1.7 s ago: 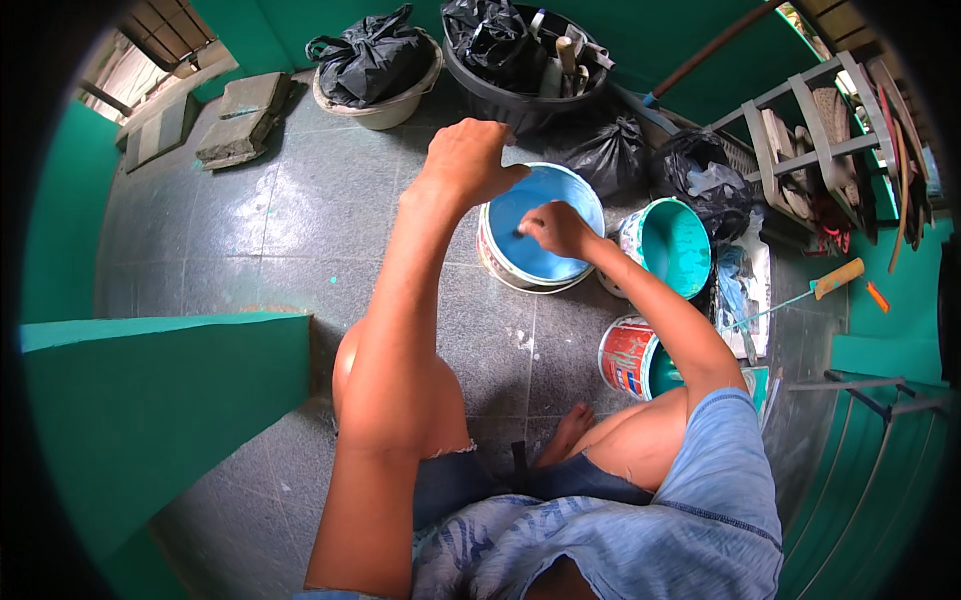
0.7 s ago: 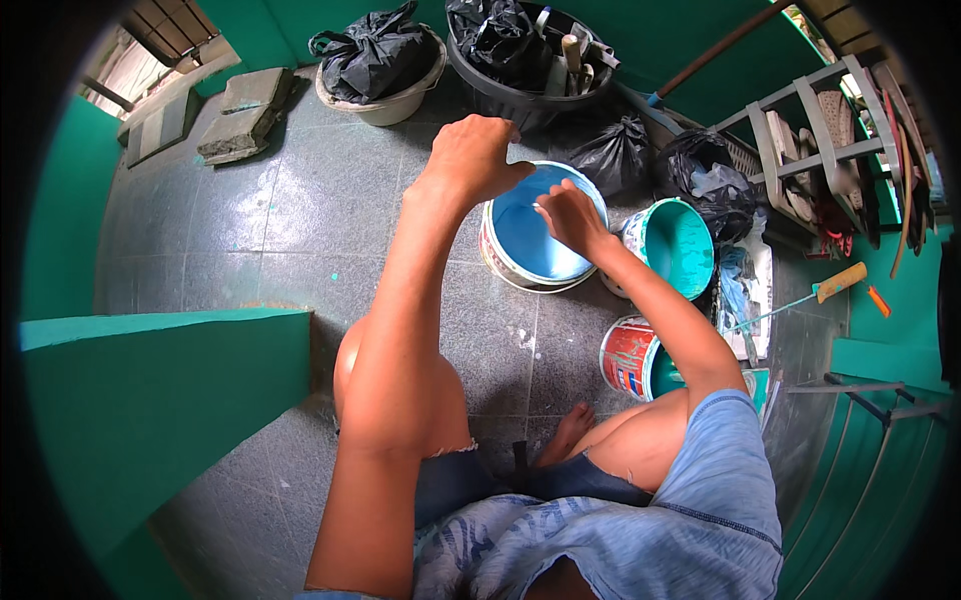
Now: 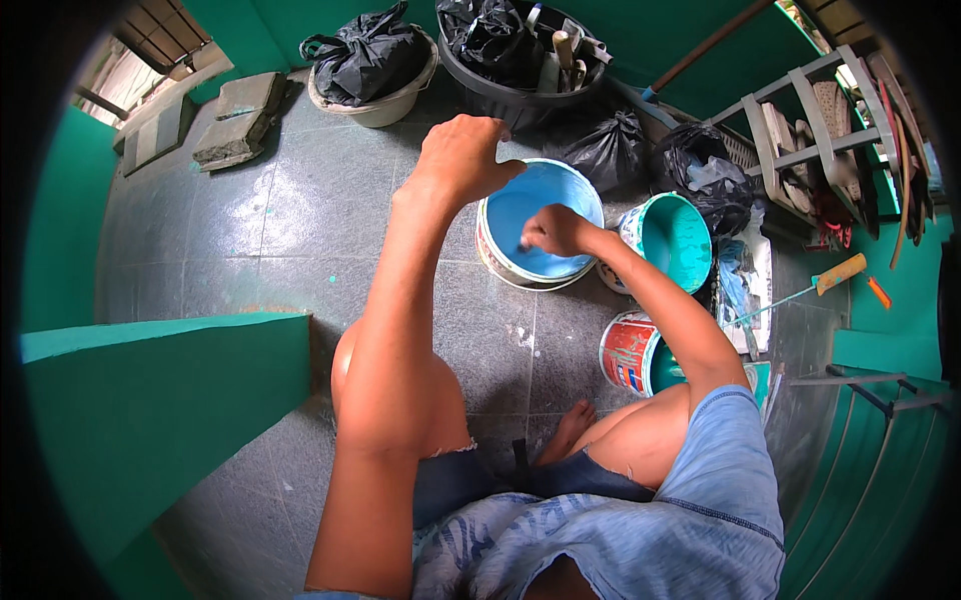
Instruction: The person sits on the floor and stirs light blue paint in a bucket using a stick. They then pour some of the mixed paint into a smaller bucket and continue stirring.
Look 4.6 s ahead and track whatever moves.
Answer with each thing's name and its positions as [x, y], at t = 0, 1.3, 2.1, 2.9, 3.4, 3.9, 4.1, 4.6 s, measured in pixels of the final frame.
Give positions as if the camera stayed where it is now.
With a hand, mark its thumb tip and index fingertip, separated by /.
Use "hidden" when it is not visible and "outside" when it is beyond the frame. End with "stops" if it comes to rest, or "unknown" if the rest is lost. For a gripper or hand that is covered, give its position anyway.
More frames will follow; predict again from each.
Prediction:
flat paint stirring stick: [524, 247] [532, 250] [543, 244] hidden hidden [538, 254] [535, 201] [542, 209]
right hand: [532, 233]/[538, 234] [537, 233]/[544, 236] [548, 236]/[556, 238] [549, 225]/[553, 226] [553, 230]/[555, 234] [541, 238]/[547, 243] [541, 207]/[547, 208] [545, 212]/[547, 206]

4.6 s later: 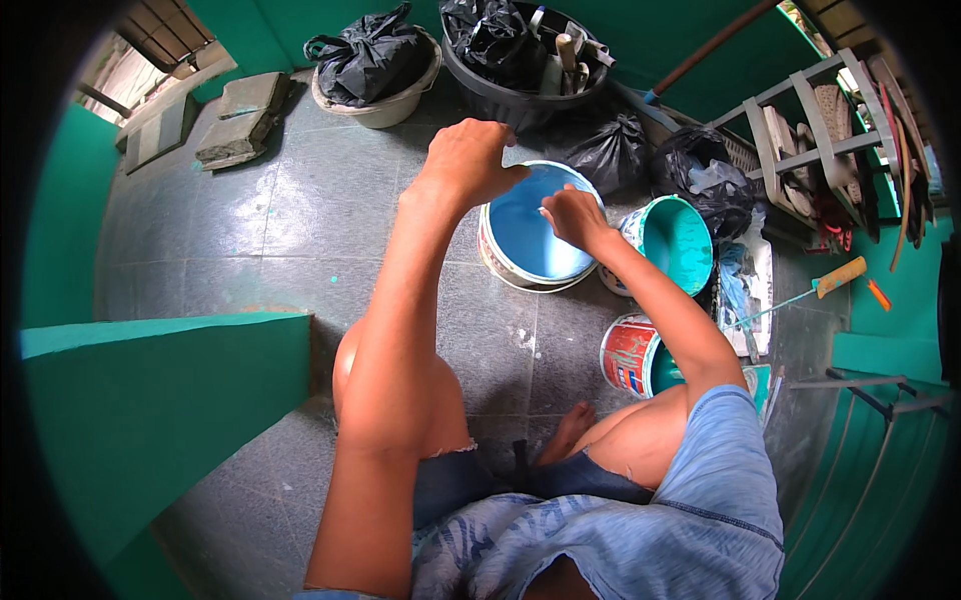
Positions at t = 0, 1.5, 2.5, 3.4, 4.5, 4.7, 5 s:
flat paint stirring stick: [542, 211] [569, 184] hidden hidden hidden hidden hidden
left hand: [518, 173]/[504, 145] [452, 125]/[434, 109] [473, 136]/[450, 112] [472, 145]/[455, 119] [487, 182]/[483, 157] [484, 178]/[479, 155] [480, 178]/[478, 155]
right hand: [545, 215]/[546, 209] [612, 182]/[606, 174] [559, 224]/[563, 222] [538, 218]/[540, 217] [508, 210]/[510, 211] [481, 236]/[485, 229] [493, 202]/[494, 200]

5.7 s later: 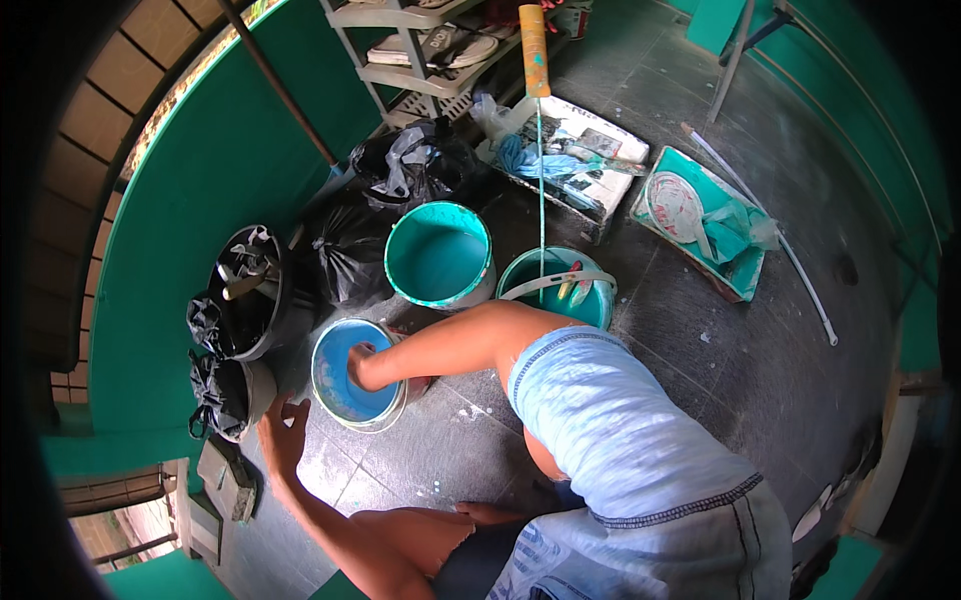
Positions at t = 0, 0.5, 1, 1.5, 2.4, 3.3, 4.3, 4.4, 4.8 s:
left hand: [303, 404]/[288, 393] [298, 408]/[286, 397] [293, 425]/[281, 414] [294, 422]/[282, 410] [302, 427]/[287, 417] [309, 401]/[294, 393] stops
right hand: [381, 381]/[368, 373] [370, 381]/[365, 379] [362, 389]/[359, 387] [361, 391]/[358, 383] [365, 373]/[360, 369] [381, 345]/[381, 343] [391, 360]/[394, 355] [386, 374]/[389, 368] [389, 361]/[394, 357]

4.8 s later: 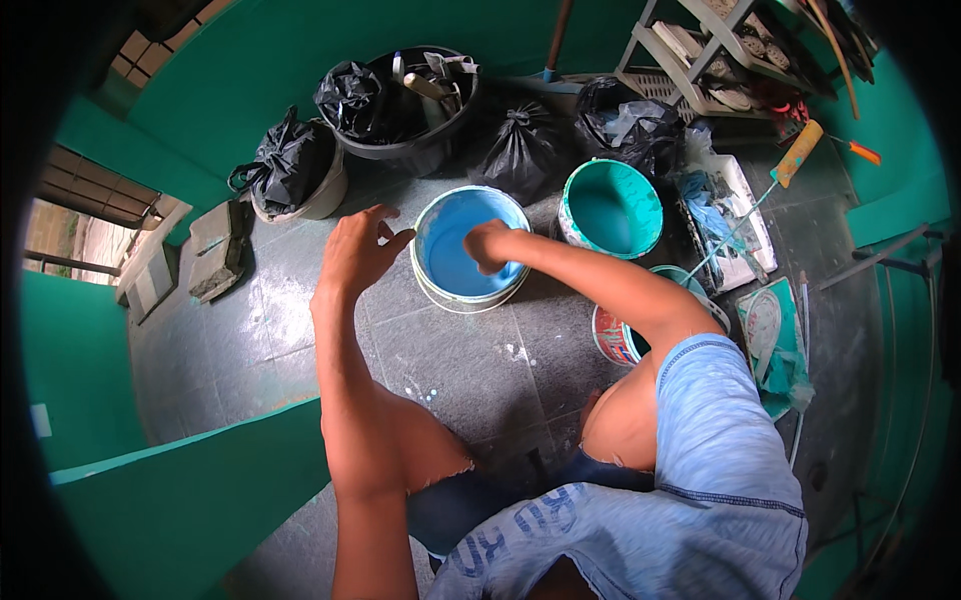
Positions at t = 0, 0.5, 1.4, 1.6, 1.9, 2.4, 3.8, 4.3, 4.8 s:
flat paint stirring stick: hidden [482, 216] [507, 215] [507, 211] [516, 210] [479, 247] [462, 225] stops
left hand: [411, 234]/[396, 214] [407, 217]/[394, 201] [444, 213]/[436, 179] [445, 215]/[437, 181] [447, 213]/[439, 183] [487, 222]/[486, 206] [444, 210]/[447, 202] [437, 204]/[439, 194] [439, 205]/[441, 191]
right hand: [484, 257]/[490, 256] [508, 188]/[508, 186] [518, 192]/[518, 187] [525, 195]/[524, 190] [535, 193]/[534, 187] [504, 224]/[498, 214] [599, 232]/[598, 225] [603, 225]/[601, 220] [642, 211]/[659, 207]

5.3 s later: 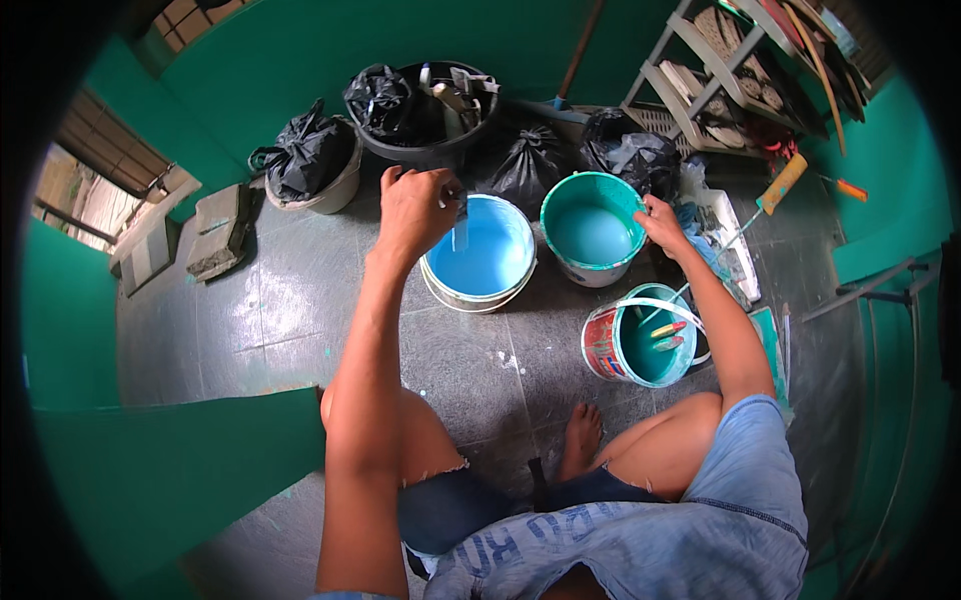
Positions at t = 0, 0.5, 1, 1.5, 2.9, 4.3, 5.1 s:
white bucket with teal interior: [593, 226] [590, 206] [582, 203] [577, 203] [566, 205] stops
right hand: [636, 215]/[641, 217] [637, 179]/[648, 179] [623, 163]/[636, 161] [613, 156]/[628, 154] [602, 155]/[615, 149] stops

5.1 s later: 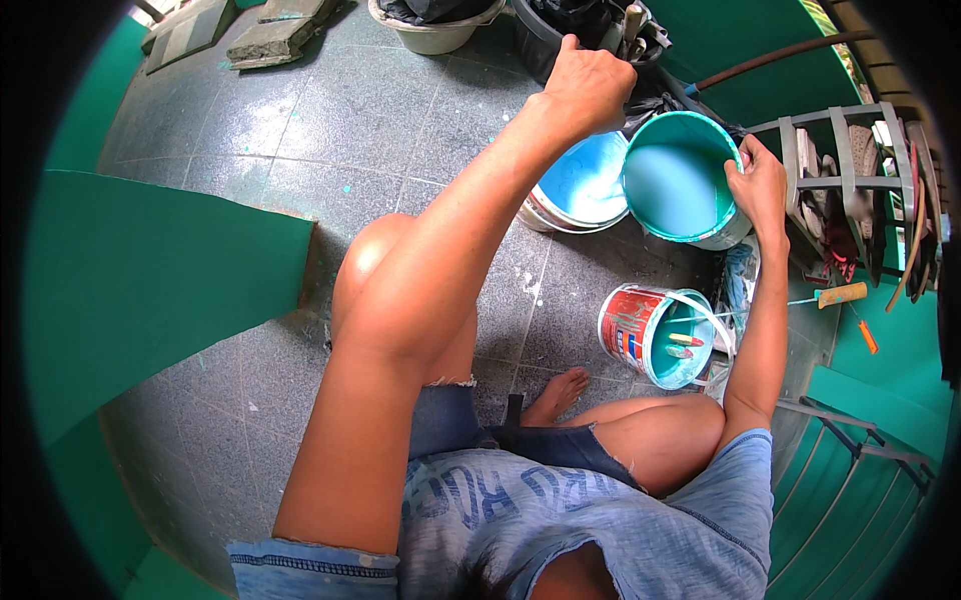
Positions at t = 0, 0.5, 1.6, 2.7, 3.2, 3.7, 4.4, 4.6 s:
flat paint stirring stick: hidden hidden hidden [590, 129] [613, 134] [600, 150] [569, 196] [563, 197]
white bucket with teal interior: [686, 180] [685, 180] [685, 180] [667, 231] [689, 223] stops
left hand: [591, 105]/[609, 99] [593, 107]/[611, 99] [598, 105]/[608, 103] [591, 116]/[599, 112] [601, 125]/[609, 123] [580, 142]/[594, 137] [563, 91]/[559, 72] [560, 88]/[556, 69]
right hand: [735, 163]/[748, 164] [736, 163]/[749, 165] [734, 164]/[747, 165] [704, 244]/[712, 252] [630, 159]/[641, 139] [606, 157]/[608, 145] [584, 197]/[586, 195] [569, 195]/[579, 194]

